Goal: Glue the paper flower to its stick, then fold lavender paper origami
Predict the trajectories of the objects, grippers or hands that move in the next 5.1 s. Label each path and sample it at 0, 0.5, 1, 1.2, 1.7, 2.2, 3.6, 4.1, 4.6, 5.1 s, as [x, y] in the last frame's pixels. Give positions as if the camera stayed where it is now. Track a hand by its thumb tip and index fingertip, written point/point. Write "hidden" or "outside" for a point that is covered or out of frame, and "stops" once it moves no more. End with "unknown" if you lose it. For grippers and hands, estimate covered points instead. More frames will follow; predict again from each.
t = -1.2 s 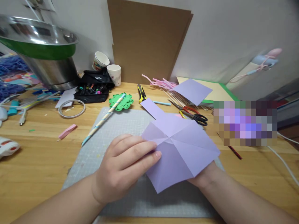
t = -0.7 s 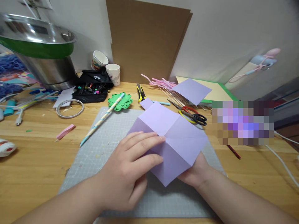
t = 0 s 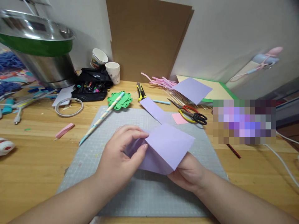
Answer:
creased lavender origami paper: [163, 147] [163, 149] [160, 152] [159, 147] [159, 143] [155, 138] [158, 142] [167, 142] [166, 146] [164, 145]
left hand: [143, 143]/[150, 136] [138, 143]/[152, 140] [137, 142]/[152, 138] [138, 144]/[153, 140] [144, 148]/[151, 135] [152, 150]/[138, 118] [155, 155]/[146, 142] [156, 159]/[151, 138] [158, 163]/[153, 151] [161, 169]/[156, 136]
right hand: [162, 154]/[154, 136] [171, 133]/[156, 141] [181, 175]/[155, 153] [167, 177]/[153, 153] [158, 169]/[150, 152] [163, 150]/[148, 146] [163, 159]/[154, 140] [164, 158]/[164, 135] [172, 158]/[159, 139] [173, 153]/[158, 133]

